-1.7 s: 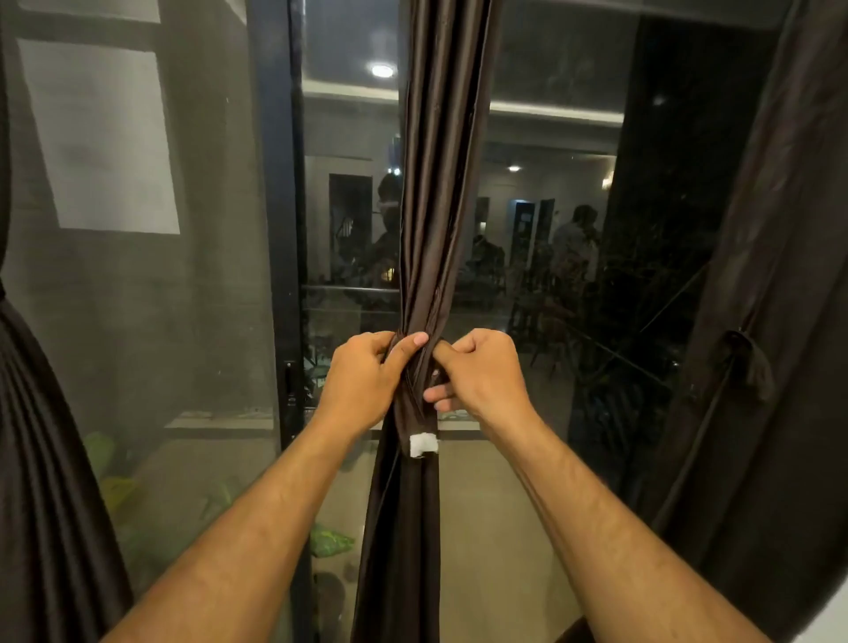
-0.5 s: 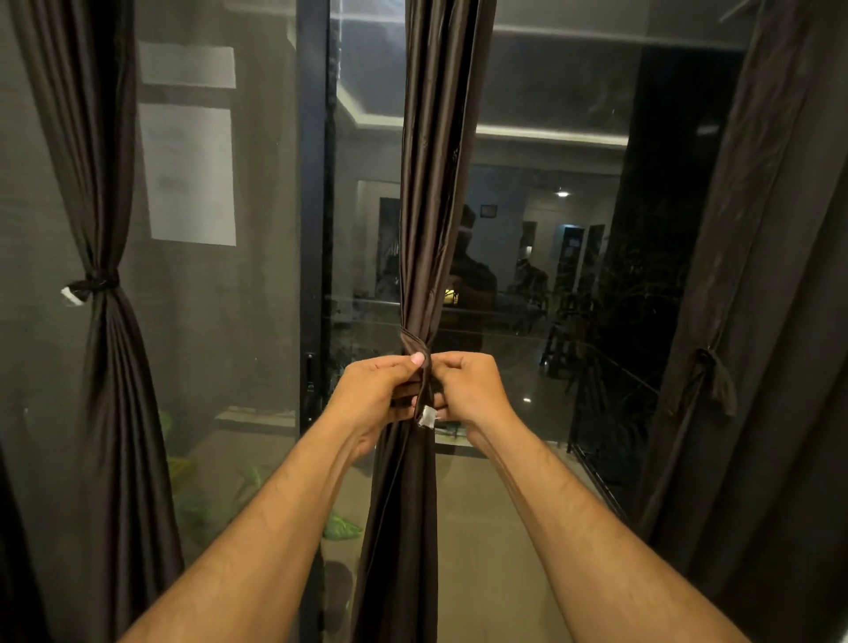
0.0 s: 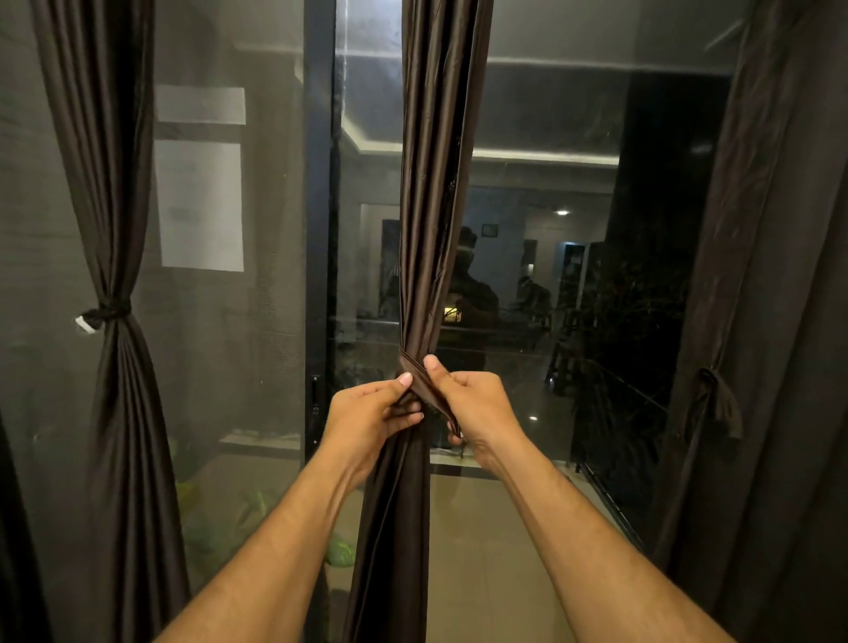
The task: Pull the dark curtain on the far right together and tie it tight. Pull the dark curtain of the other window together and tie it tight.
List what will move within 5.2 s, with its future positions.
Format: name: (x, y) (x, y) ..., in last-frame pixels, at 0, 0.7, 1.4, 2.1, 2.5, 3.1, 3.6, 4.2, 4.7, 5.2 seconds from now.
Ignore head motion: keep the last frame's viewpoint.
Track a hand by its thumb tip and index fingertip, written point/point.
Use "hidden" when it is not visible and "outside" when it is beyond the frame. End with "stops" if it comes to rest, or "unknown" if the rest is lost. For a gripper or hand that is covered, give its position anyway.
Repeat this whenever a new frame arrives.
dark brown curtain: (420, 331) (424, 337) (420, 337) (399, 336) (393, 330) (410, 311) outside stops
dark brown curtain: (771, 338) (771, 338) (771, 338) (771, 338) (771, 338) (771, 338) (771, 338) outside outside outside
left hand: (410, 380)/(419, 389) (403, 390)/(413, 392) (415, 381)/(411, 401) (387, 381)/(394, 398) (393, 382)/(394, 389) (405, 367)/(388, 371) (664, 329)/(656, 311) (812, 103)/(781, 50) (781, 71)/(818, 20) (730, 28)/(754, 9)
right hand: (427, 355)/(430, 402) (416, 406)/(425, 418) (422, 379)/(421, 377) (389, 383)/(401, 374) (421, 365)/(417, 382) (447, 354)/(444, 366) (703, 319)/(730, 298) outside (775, 118)/(822, 49) (789, 66)/(809, 47)

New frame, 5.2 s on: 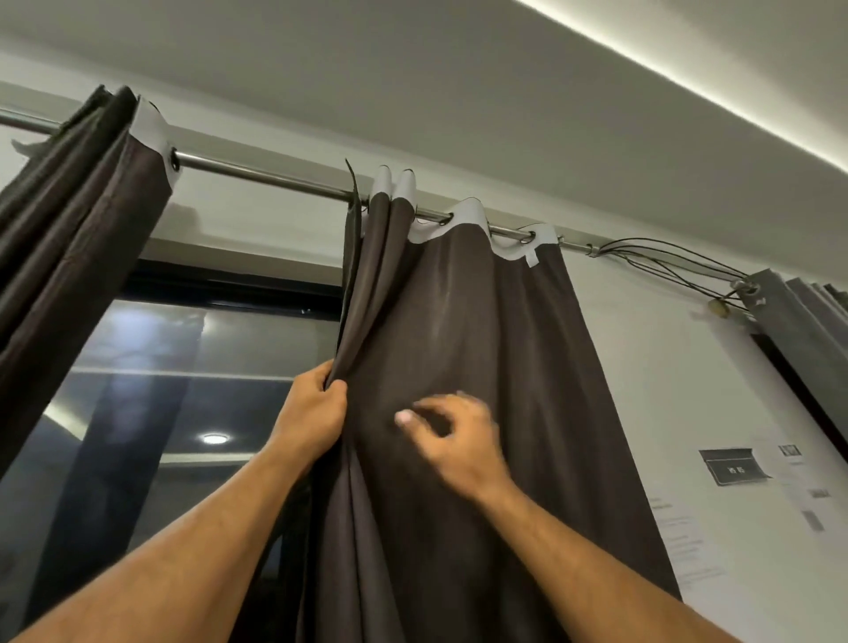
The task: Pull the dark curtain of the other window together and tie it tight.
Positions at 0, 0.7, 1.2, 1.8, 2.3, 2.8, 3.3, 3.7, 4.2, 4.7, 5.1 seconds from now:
dark brown curtain: (450, 378) (400, 389) (396, 419) (204, 400) (268, 523) outside outside outside outside outside outside
left hand: (339, 383)/(359, 368) (356, 378)/(353, 383) (319, 389)/(334, 388) (184, 391)/(208, 396) (247, 464)/(272, 464) outside outside outside outside outside outside
right hand: (397, 418)/(418, 399) (331, 449)/(321, 420) (422, 432)/(473, 403) (194, 421)/(204, 341) (280, 500)/(305, 424) outside/(277, 630) outside outside outside outside outside

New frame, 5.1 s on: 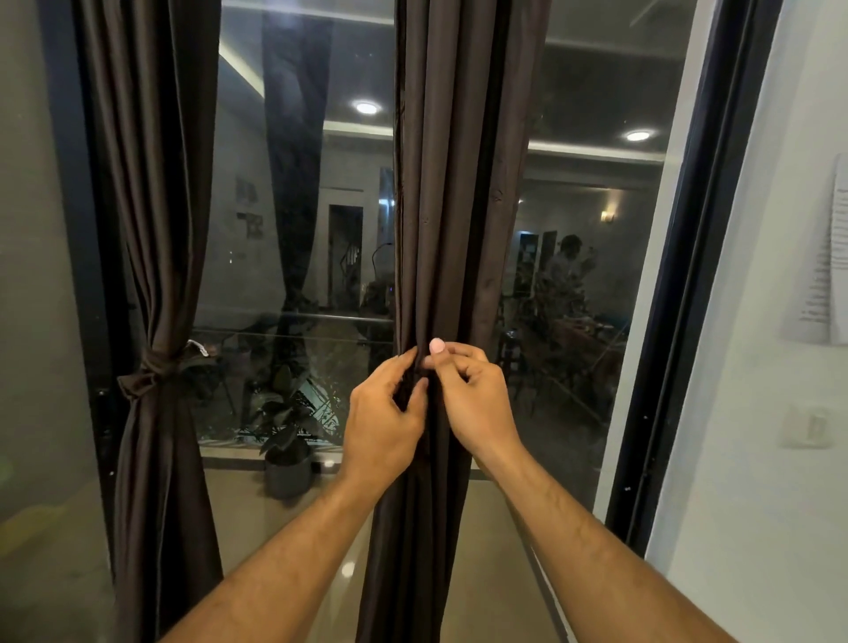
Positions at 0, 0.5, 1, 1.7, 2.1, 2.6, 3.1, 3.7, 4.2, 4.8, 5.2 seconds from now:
dark brown curtain: (444, 318) (439, 331) (437, 326) (424, 336) (423, 342) (412, 341) (407, 334) (436, 328) (444, 351) (438, 365) (410, 403)
left hand: (425, 382)/(416, 343) (427, 368)/(415, 356) (403, 374)/(401, 354) (409, 384)/(419, 357) (423, 414)/(415, 401) (372, 367)/(372, 352) (389, 371)/(404, 365) (399, 344)/(398, 363) (453, 378)/(459, 379) (457, 391)/(410, 421) (392, 440)/(406, 452)
right hand: (433, 345)/(418, 361) (431, 379)/(421, 368) (463, 366)/(485, 347) (426, 360)/(422, 376) (433, 357)/(445, 362) (422, 357)/(412, 368) (399, 354)/(393, 354) (420, 353)/(439, 361) (458, 368)/(447, 372) (456, 425)/(453, 439) (415, 454)/(417, 461)

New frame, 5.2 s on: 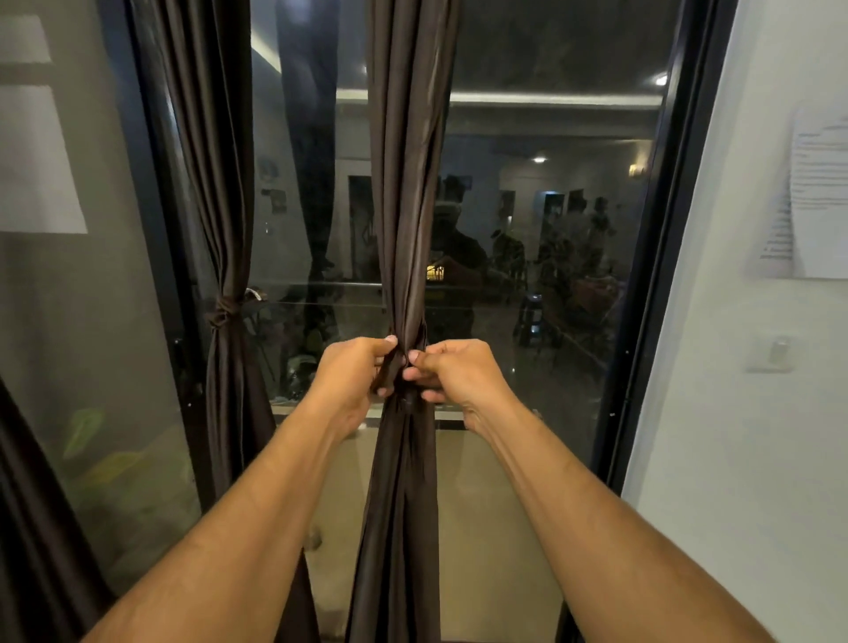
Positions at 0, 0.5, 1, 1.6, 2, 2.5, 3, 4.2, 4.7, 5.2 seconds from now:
left hand: (393, 343)/(403, 350) (392, 360)/(401, 361) (386, 386)/(395, 384) (414, 344)/(398, 367) (411, 357)/(395, 374) (398, 357)/(403, 372) (408, 366)/(411, 376) (395, 374)/(394, 383) (388, 377)/(388, 368) (365, 373)/(376, 360)
right hand: (410, 353)/(412, 358) (387, 343)/(388, 365) (407, 362)/(404, 366) (407, 377)/(402, 383) (408, 363)/(396, 358) (398, 351)/(398, 357) (421, 378)/(411, 367) (384, 348)/(402, 337) (376, 356)/(400, 338) (411, 346)/(407, 363)

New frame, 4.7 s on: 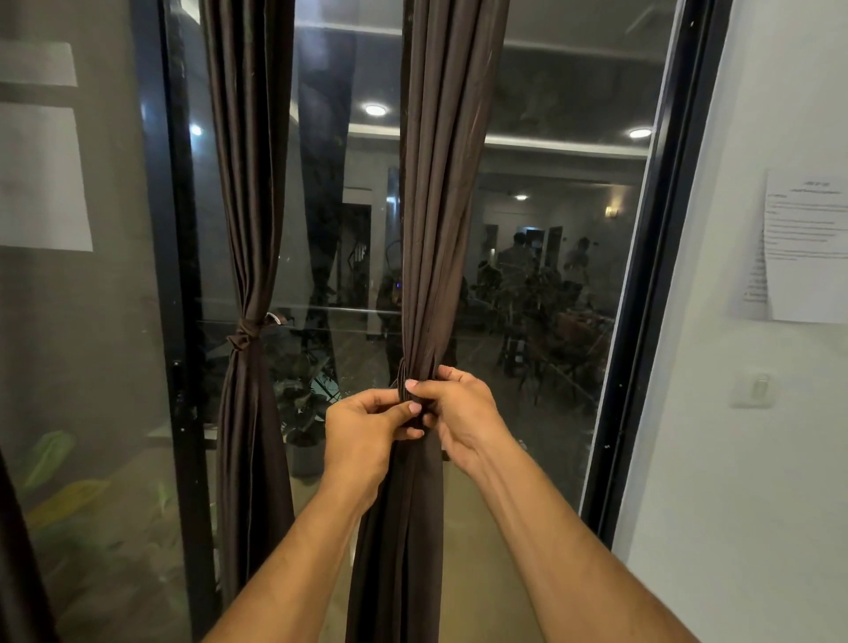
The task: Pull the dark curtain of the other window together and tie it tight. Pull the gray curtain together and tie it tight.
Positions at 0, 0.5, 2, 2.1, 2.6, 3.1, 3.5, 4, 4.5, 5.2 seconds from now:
left hand: (417, 407)/(417, 398) (396, 402)/(408, 390) outside outside outside outside outside outside outside outside
right hand: (405, 386)/(424, 368) (440, 377)/(438, 394) outside outside outside outside outside outside outside unknown

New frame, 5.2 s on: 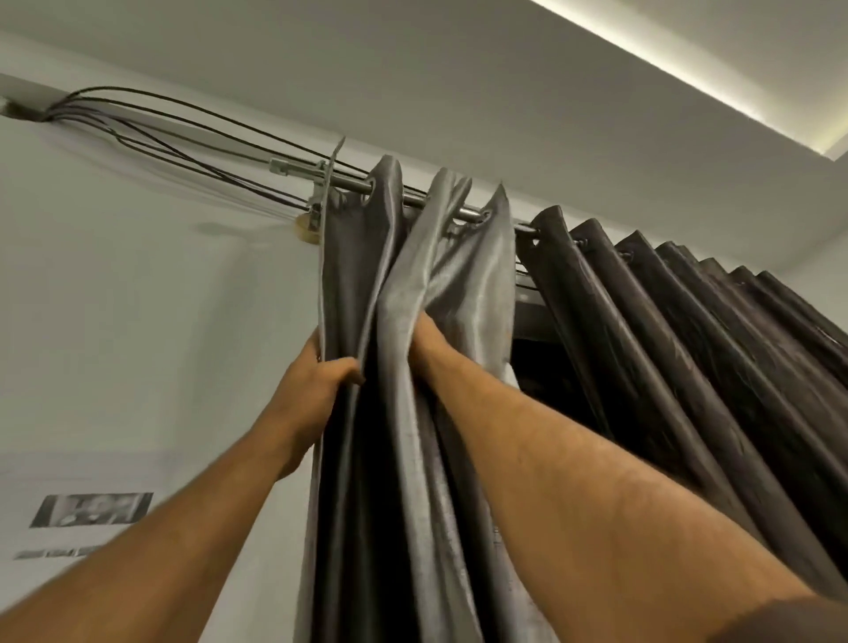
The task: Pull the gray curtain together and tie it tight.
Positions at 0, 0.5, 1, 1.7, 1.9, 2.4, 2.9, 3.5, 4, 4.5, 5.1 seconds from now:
gray curtain: (404, 404) (429, 410) (384, 404) (401, 419) (375, 410) (316, 420) outside hidden hidden hidden hidden
left hand: (360, 374)/(354, 322) (354, 361)/(340, 284) (359, 361)/(355, 352) (314, 394)/(288, 300) (332, 388)/(351, 322) (314, 387)/(340, 352) outside unknown

